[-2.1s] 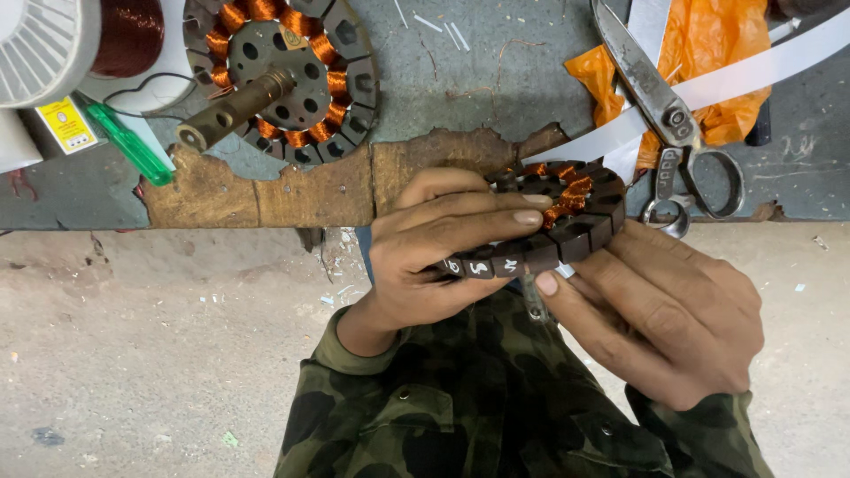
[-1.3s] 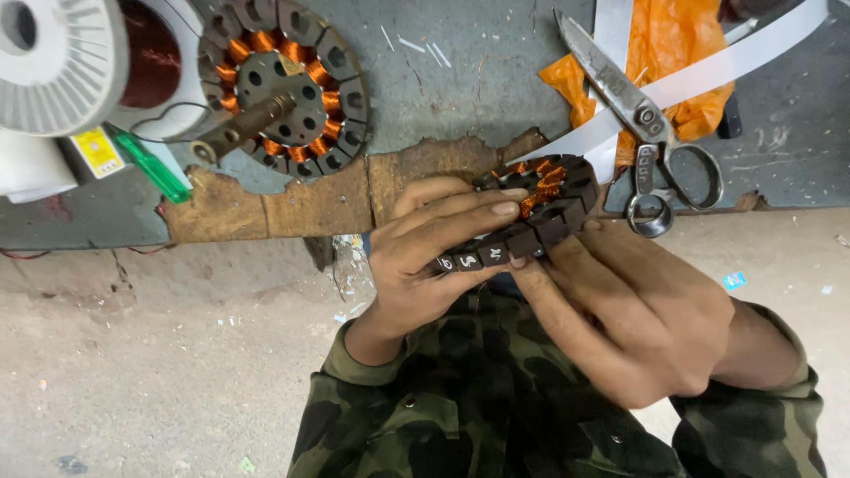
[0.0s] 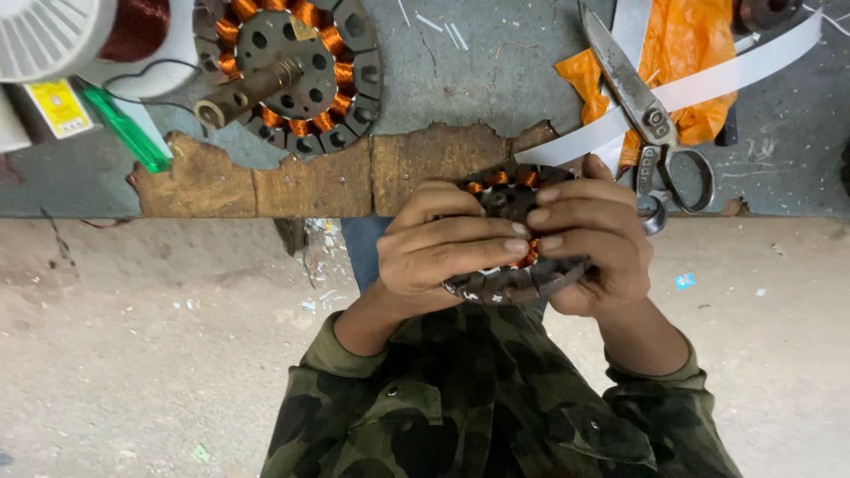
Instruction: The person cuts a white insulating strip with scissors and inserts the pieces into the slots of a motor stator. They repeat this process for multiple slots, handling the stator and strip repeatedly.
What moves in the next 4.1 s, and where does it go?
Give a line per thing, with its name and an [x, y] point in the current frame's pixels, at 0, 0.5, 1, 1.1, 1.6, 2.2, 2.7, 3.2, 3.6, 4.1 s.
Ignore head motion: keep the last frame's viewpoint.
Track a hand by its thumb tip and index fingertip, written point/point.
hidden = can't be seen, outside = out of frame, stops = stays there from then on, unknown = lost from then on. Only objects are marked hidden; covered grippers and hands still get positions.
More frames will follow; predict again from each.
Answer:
motor stator with copper coils and steel shaft: [515, 236] [520, 239] [522, 234] [525, 224] [519, 198] [496, 172] [499, 190] [476, 112] [464, 108] [464, 108]
large metal scissors: [653, 119] [653, 119] [653, 119] [653, 119] [653, 119] [653, 119] [653, 119] [648, 136] [649, 109] [689, 143]
white insulating strip: [684, 92] [684, 92] [684, 92] [684, 92] [684, 92] [684, 92] [684, 92] [684, 92] [684, 92] [686, 110]
left hand: [520, 274]/[520, 244] [527, 275]/[525, 248] [531, 278]/[523, 235] [533, 276]/[519, 220] [527, 246]/[514, 185] [495, 224]/[492, 153] [513, 226]/[502, 182] [476, 94]/[439, 19] [443, 148]/[432, 144] [514, 205]/[535, 166]
right hand: [527, 253]/[555, 239] [528, 265]/[564, 252] [534, 250]/[562, 232] [545, 241]/[601, 217] [525, 196]/[539, 219] [540, 179]/[550, 187] [559, 182]/[546, 202] [637, 164]/[664, 119] [658, 198]/[670, 149] [697, 232]/[711, 153]

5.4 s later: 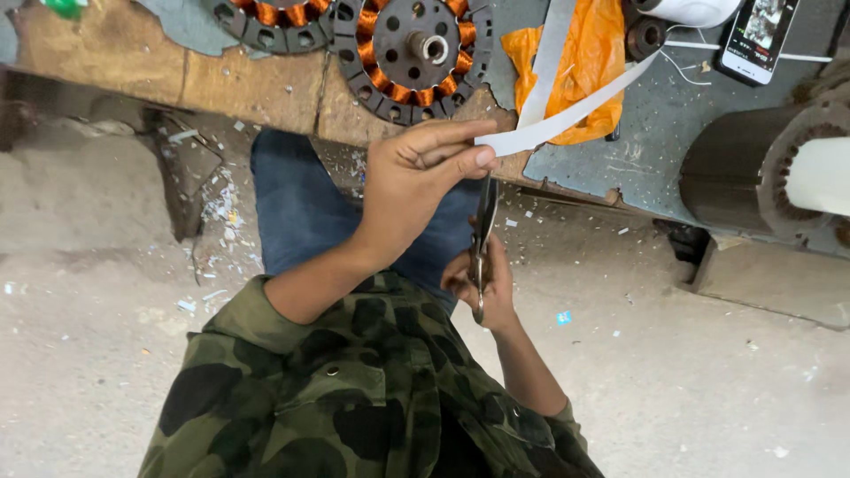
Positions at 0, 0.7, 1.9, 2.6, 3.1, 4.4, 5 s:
motor stator with copper coils and steel shaft: [412, 44] [412, 44] [412, 44] [412, 44] [412, 44] [412, 44] [392, 20]
large metal scissors: [483, 232] [488, 209] [486, 218] [518, 196] [583, 107] [568, 105] [568, 105]
white insulating strip: [578, 113] [587, 110] [569, 87] stops
small white insulation piece: hidden hidden [478, 155] [478, 163] [457, 217] hidden hidden
left hand: [483, 155]/[487, 124] [485, 149]/[486, 113] [480, 164]/[484, 118] [478, 173]/[485, 124] [453, 207]/[462, 192] outside outside
right hand: [459, 294]/[477, 220] [459, 262]/[485, 189] [452, 261]/[484, 193] [484, 264]/[514, 191] [552, 173]/[613, 109] [410, 112]/[413, 98] [413, 116]/[415, 101]

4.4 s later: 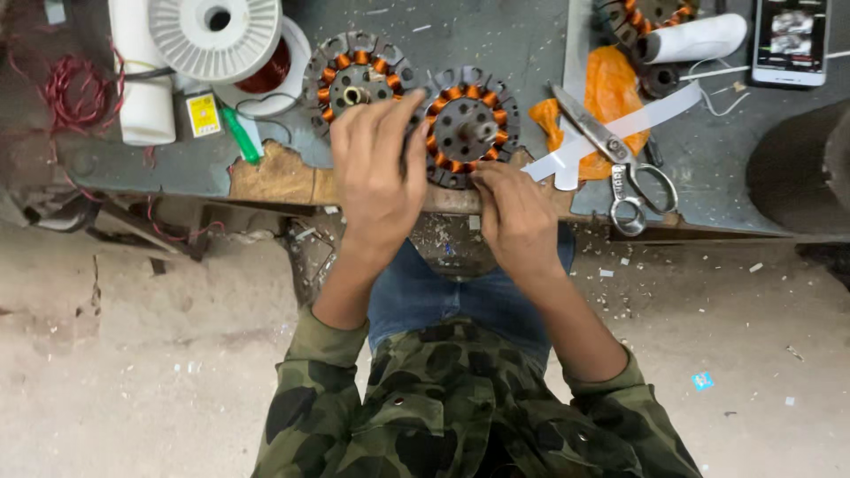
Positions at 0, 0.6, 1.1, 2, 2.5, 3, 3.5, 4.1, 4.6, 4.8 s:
motor stator with copper coils and steel shaft: [466, 127] [460, 125] [486, 175] [495, 212] [500, 207] [504, 206] [505, 210] [506, 207] stops
small white insulation piece: hidden hidden hidden [516, 233] [521, 218] [526, 216] [526, 219] [523, 216] hidden hidden
left hand: [419, 125]/[415, 91] [443, 99]/[458, 44] [495, 195]/[474, 114] [499, 242]/[498, 197] [499, 228]/[510, 188] [509, 226]/[513, 187] [508, 229]/[512, 190] [507, 232]/[514, 183] [505, 229]/[518, 182] [498, 233]/[513, 186]
right hand: [481, 183]/[481, 173] [484, 186]/[483, 175] [552, 221]/[564, 217] [523, 235]/[529, 234] [520, 217]/[520, 214] [518, 219]/[524, 214] [521, 217]/[520, 217] [523, 228]/[518, 215] [541, 245]/[524, 210] [534, 236]/[525, 203]

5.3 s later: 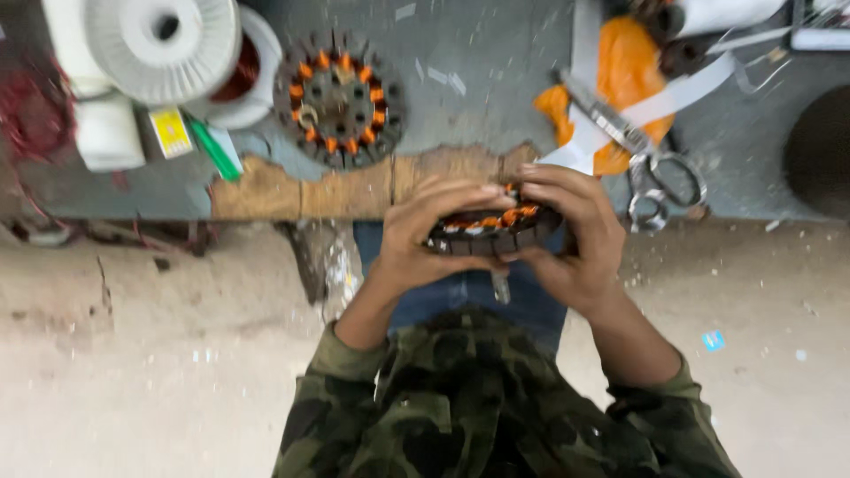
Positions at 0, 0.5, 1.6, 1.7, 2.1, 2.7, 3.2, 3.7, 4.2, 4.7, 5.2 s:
motor stator with copper coils and steel shaft: [494, 224] [499, 235] [500, 216] [499, 206] [502, 185] [495, 182] [472, 137] [479, 145] stops
large metal scissors: [632, 139] [632, 139] [632, 139] [632, 139] [632, 139] [632, 139] [632, 139] [641, 139] [740, 192] [740, 222] [712, 268]
white insulating strip: [636, 116] [636, 116] [636, 116] [636, 116] [636, 116] [636, 116] [636, 116] [636, 116] [654, 127] [645, 151] [694, 134]
left hand: [505, 262]/[489, 190] [506, 263]/[502, 223] [511, 254]/[492, 180] [514, 237]/[490, 173] [502, 214]/[493, 149] [501, 208]/[495, 171] [478, 113]/[436, 79] [544, 230]/[548, 185] [551, 226]/[564, 180] [548, 233]/[567, 217] [607, 217]/[620, 193]
right hand: [504, 243]/[535, 191] [510, 247]/[533, 233] [517, 217]/[520, 230] [523, 209]/[527, 216] [550, 187]/[554, 189] [525, 186]/[527, 190] [701, 189]/[704, 165] [674, 211]/[689, 143] [705, 268]/[766, 213] [685, 275]/[755, 228] [648, 302]/[701, 262]

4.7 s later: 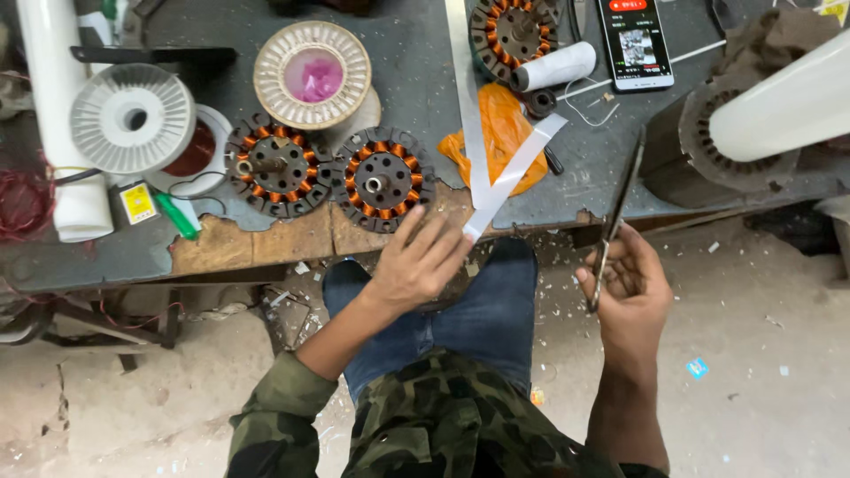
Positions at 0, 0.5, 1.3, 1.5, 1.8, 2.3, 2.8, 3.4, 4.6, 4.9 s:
large metal scissors: [614, 223] [607, 267] [524, 257] [527, 253] [530, 250] [537, 249] [529, 257] [535, 255] [535, 155] [528, 160]
white insulating strip: [514, 173] [538, 154] [529, 169] [537, 174] [532, 163] [518, 151] stops
small white insulation piece: hidden hidden hidden hidden hidden [465, 208] [468, 213] [470, 217] [462, 255] [451, 254]
left hand: [458, 249]/[468, 233] [496, 228]/[495, 204] [475, 208]/[467, 187] [475, 209]/[470, 188] [475, 209]/[470, 187] [469, 210]/[465, 180] [471, 217]/[460, 185] [472, 222]/[462, 190] [452, 257]/[456, 239] [448, 259]/[447, 239]
right hand: [579, 271]/[619, 224] [561, 302]/[592, 260] [509, 313]/[510, 248] [508, 311]/[509, 243] [511, 306]/[517, 239] [513, 302]/[521, 239] [504, 312]/[509, 243] [512, 309]/[518, 244] [554, 197]/[552, 168] [460, 261]/[460, 244]

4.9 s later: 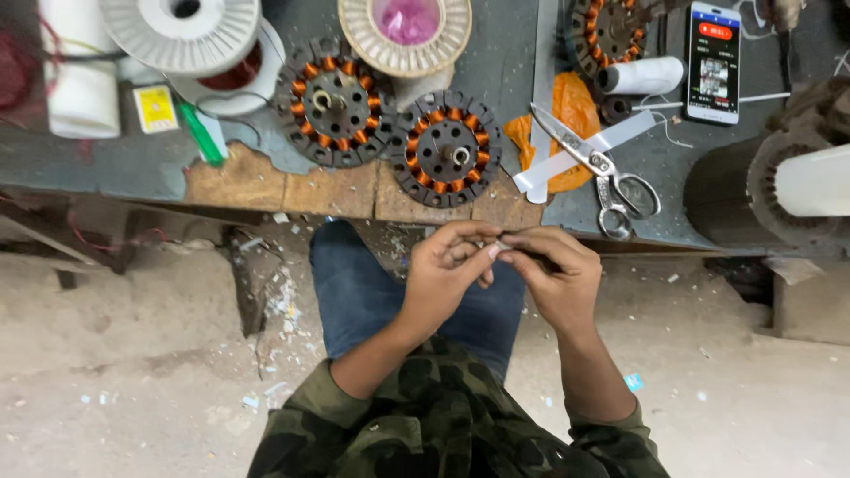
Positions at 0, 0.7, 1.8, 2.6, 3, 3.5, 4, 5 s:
motor stator with copper coils and steel shaft: [446, 149] [453, 151] hidden [477, 214] [479, 216] [485, 211] stops
small white insulation piece: [499, 246] hidden hidden [502, 232] [502, 233] [504, 226] [504, 230] [508, 222]
left hand: [495, 251]/[497, 229] [428, 149]/[403, 100] unknown
right hand: [506, 255]/[512, 238] [464, 188]/[463, 176] [538, 261]/[548, 249] [497, 245]/[508, 239] [512, 241]/[514, 234] [504, 234]/[508, 230] [502, 239]/[500, 230] [515, 249]/[506, 219]

